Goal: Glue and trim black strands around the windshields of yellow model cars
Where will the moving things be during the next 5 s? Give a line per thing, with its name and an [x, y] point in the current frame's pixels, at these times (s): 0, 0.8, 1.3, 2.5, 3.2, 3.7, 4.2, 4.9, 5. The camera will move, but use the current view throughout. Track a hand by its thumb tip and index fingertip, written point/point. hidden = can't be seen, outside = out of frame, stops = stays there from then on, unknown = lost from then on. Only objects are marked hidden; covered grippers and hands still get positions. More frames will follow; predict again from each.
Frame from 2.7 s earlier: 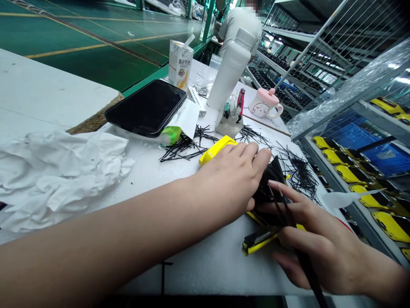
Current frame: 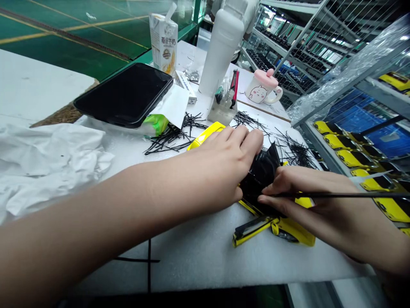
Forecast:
yellow model car: [256, 178] [259, 179] [257, 179] [258, 178] [260, 179] [264, 188] [260, 189] [260, 184] [259, 184]
black tweezers: [340, 195] [339, 212] [331, 201] [338, 206] [361, 191] [290, 101] [292, 58] outside outside
thin metal needle tool: hidden hidden hidden hidden hidden [262, 86] [256, 60] [291, 191] [286, 191]
left hand: [230, 181]/[251, 165] [228, 183]/[248, 167] [230, 184]/[251, 166] [231, 182]/[250, 166] [231, 179]/[251, 165] [230, 188]/[246, 165] [232, 195]/[250, 155] [236, 191]/[252, 146] [236, 191]/[252, 147]
right hand: [266, 199]/[278, 211] [270, 204]/[280, 216] [267, 203]/[276, 213] [267, 203]/[275, 215] [273, 195]/[283, 211] [266, 90]/[260, 96] [262, 34]/[263, 63] [338, 167]/[330, 189] [318, 171]/[320, 191]

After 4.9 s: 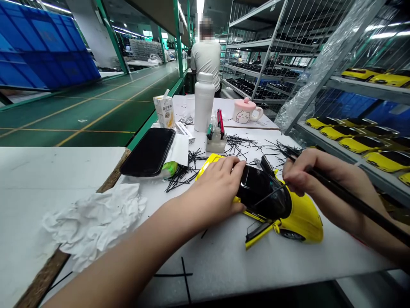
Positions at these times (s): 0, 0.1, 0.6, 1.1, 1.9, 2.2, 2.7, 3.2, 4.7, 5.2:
yellow model car: [259, 193] [259, 194] [258, 193] [267, 188] [264, 192] [261, 191] [265, 195] [247, 194] [246, 205] [248, 206]
black tweezers: hidden hidden [324, 205] hidden [241, 105] [292, 128] [392, 206] hidden [343, 210] [354, 173]
thin metal needle tool: [269, 195] [267, 196] [261, 199] [316, 140] [222, 117] hidden hidden hidden hidden hidden
left hand: [242, 204]/[245, 164] [243, 204]/[245, 165] [235, 205]/[247, 166] [232, 251]/[235, 164] [238, 224]/[241, 171] [238, 221]/[232, 214] [264, 247]/[241, 232] [248, 186]/[226, 179] [277, 245]/[275, 169] [281, 257]/[287, 174]
right hand: [286, 174]/[295, 187] [279, 177]/[290, 190] [267, 187]/[281, 198] [345, 113]/[340, 138] [215, 105]/[224, 110] [257, 139]/[265, 141] [309, 191]/[313, 197] unknown

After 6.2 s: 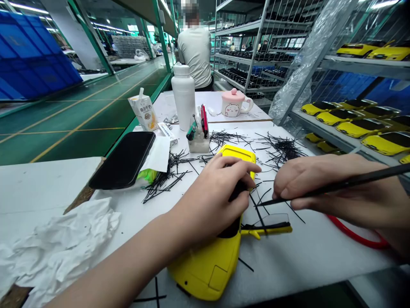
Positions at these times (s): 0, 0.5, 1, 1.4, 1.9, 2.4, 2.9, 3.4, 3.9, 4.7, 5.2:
yellow model car: [221, 214] [232, 201] [233, 195] [226, 198] [221, 204] [221, 204] [221, 204] [221, 204] [221, 204] [221, 204] [223, 212]
black tweezers: hidden [297, 171] [289, 199] stops
thin black strand: hidden hidden hidden hidden [263, 158] [259, 182] [258, 184] [252, 190] [254, 188] [248, 190] [251, 191]
left hand: [244, 187]/[259, 190] [239, 188]/[250, 191] [242, 180]/[248, 187] [239, 181]/[244, 192] [255, 187]/[251, 176] [250, 189]/[251, 183] [251, 191]/[253, 185] [246, 196]/[247, 185] [236, 196]/[244, 193] [239, 189]/[245, 185] [237, 192]/[242, 179]
right hand: [288, 214]/[291, 213] [279, 183]/[299, 189] [250, 154]/[251, 153] [248, 157]/[252, 156] [260, 153]/[260, 163] [264, 172]/[264, 184] [259, 178]/[260, 189] [252, 193]/[256, 199] [258, 193]/[267, 199] [253, 188]/[254, 194] [259, 189]/[263, 201]

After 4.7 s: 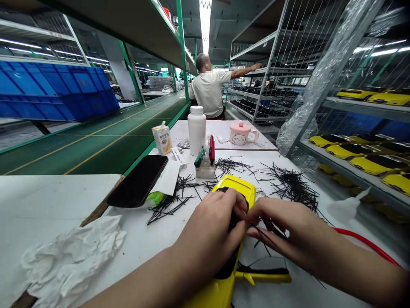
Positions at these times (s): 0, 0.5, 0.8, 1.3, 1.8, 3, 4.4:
yellow model car: [223, 240] [222, 244] [221, 246] [216, 246] [219, 240] [217, 248] [217, 248]
red-handled scissors: [352, 237] [352, 237] [352, 237] [352, 237] [352, 237] [352, 237] [348, 264]
thin black strand: [249, 224] [252, 226] [254, 244] [246, 242] [242, 245] [254, 243] [247, 225]
left hand: [240, 222]/[245, 219] [239, 224]/[243, 212] [237, 224]/[243, 211] [221, 203]/[226, 193] [224, 203]/[230, 192] [246, 240]/[247, 245] [240, 226]/[224, 224]
right hand: [253, 222]/[254, 229] [259, 225]/[264, 238] [257, 240]/[259, 254] [255, 246]/[248, 250] [249, 247]/[241, 253] [262, 247]/[256, 249] [353, 284]/[337, 235]

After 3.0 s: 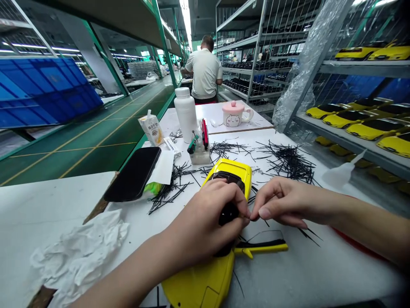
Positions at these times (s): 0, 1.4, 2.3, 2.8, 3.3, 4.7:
red-handled scissors: [349, 240] [338, 223] [328, 212] [322, 205] stops
white glue squeeze bottle: [338, 175] [338, 175] [338, 175] [338, 175] [310, 151] [259, 193]
thin black strand: [249, 218] [240, 202] [240, 204] [240, 201] [233, 197] [236, 202]
left hand: [241, 216]/[242, 221] [235, 204]/[218, 205] [235, 208]/[214, 209] [233, 195]/[220, 204] [232, 195]/[213, 201] [232, 196]/[216, 204]
right hand: [256, 220]/[251, 223] [342, 239]/[329, 200] unknown

